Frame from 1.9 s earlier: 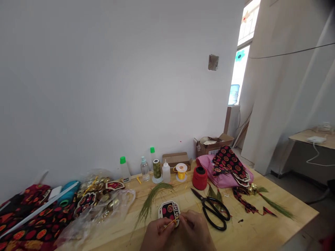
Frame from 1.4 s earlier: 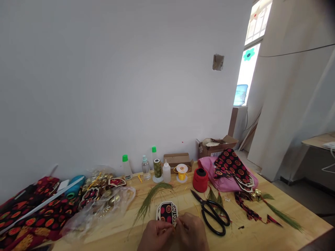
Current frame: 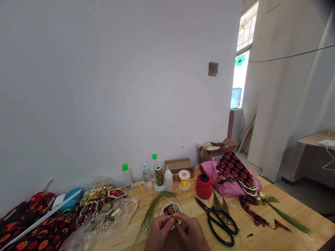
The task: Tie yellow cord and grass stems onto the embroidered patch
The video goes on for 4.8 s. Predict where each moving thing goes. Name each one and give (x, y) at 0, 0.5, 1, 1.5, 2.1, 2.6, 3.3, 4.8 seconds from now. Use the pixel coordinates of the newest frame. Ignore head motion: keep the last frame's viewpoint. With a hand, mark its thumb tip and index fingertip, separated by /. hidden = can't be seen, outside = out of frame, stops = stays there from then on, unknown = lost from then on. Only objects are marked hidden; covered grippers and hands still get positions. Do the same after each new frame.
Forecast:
yellow cord: (177, 220) (178, 221) (175, 221) (176, 222) (176, 221) (179, 223) (184, 221) (196, 222)
left hand: (177, 218)/(179, 220) (176, 217)/(178, 225) (175, 220)/(175, 223) (175, 220)/(175, 220) (178, 221)/(178, 216) (180, 223)/(179, 221) (183, 226)/(186, 224) (184, 225)/(187, 238)
right hand: (177, 223)/(173, 216) (179, 224)/(173, 219) (179, 222)/(174, 223) (179, 223)/(175, 224) (181, 222)/(175, 222) (183, 222)/(181, 224) (189, 213)/(189, 216) (192, 212)/(190, 200)

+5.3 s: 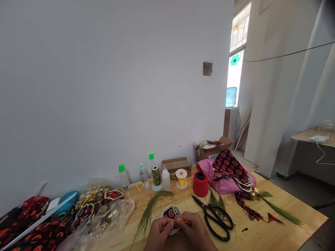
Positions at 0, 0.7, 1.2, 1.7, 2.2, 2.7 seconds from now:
left hand: (176, 220)/(179, 227) (177, 219)/(175, 222) (178, 220)/(176, 225) (178, 221)/(180, 219) (181, 221)/(181, 224) (180, 221)/(180, 221)
right hand: (178, 219)/(174, 226) (179, 216)/(177, 225) (180, 215)/(179, 225) (179, 214)/(177, 219) (181, 214)/(182, 220) (182, 213)/(181, 218)

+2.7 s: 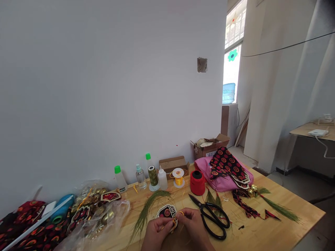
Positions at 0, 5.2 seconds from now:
yellow cord: (176, 219) (177, 227)
embroidered patch with white border: (167, 216) (169, 223)
left hand: (175, 222)/(176, 221) (178, 225)/(183, 229)

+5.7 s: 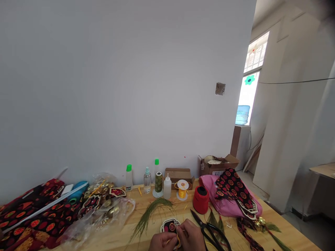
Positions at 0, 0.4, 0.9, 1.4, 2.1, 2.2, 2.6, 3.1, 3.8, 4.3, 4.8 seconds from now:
yellow cord: (177, 239) (176, 240) (176, 231) (175, 231) (175, 233) (175, 234) (176, 229) (174, 231) (171, 226) (174, 228) (172, 226)
embroidered patch with white border: (170, 231) (170, 232) (171, 225) (169, 224) (170, 226) (170, 226) (170, 226) (170, 224) stops
right hand: (178, 225)/(180, 233) (177, 227)/(178, 234) (176, 219)/(177, 226) (177, 220)/(177, 229) stops

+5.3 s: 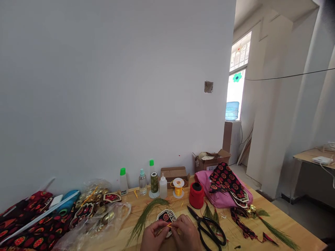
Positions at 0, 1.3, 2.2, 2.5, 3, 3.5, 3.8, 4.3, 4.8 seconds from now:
yellow cord: (169, 226) (173, 228) (177, 225) (178, 224) (179, 228) (172, 230) stops
embroidered patch with white border: (166, 222) (166, 222) (165, 224) (166, 226) (166, 228) (168, 228) (169, 229) (168, 227) (167, 226)
left hand: (170, 227)/(170, 226) (172, 229)/(173, 228) (173, 229)/(177, 231) (175, 231)/(178, 237) (178, 236)/(179, 241) (172, 228)/(174, 233) (172, 228)/(174, 231) (173, 227)/(178, 229) (174, 227)/(177, 236)
right hand: (174, 229)/(171, 228) (175, 225)/(174, 229) (184, 218)/(183, 221) (186, 216)/(185, 216) (187, 217)/(187, 204) (172, 233)/(169, 229) (174, 228)/(171, 234) (176, 224)/(171, 229) (177, 222)/(174, 232)

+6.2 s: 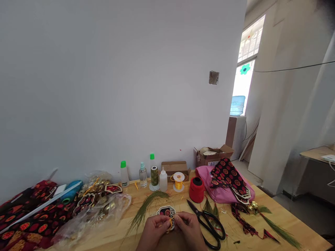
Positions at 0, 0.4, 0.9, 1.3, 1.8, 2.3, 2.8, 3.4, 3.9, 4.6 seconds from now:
right hand: (175, 214)/(175, 228) (175, 214)/(175, 227) (177, 214)/(176, 225) (175, 216)/(174, 224) (177, 213)/(177, 222) (179, 213)/(179, 221) (177, 213)/(175, 220) (170, 223)/(169, 224) (174, 224)/(172, 222) (169, 209)/(168, 215)

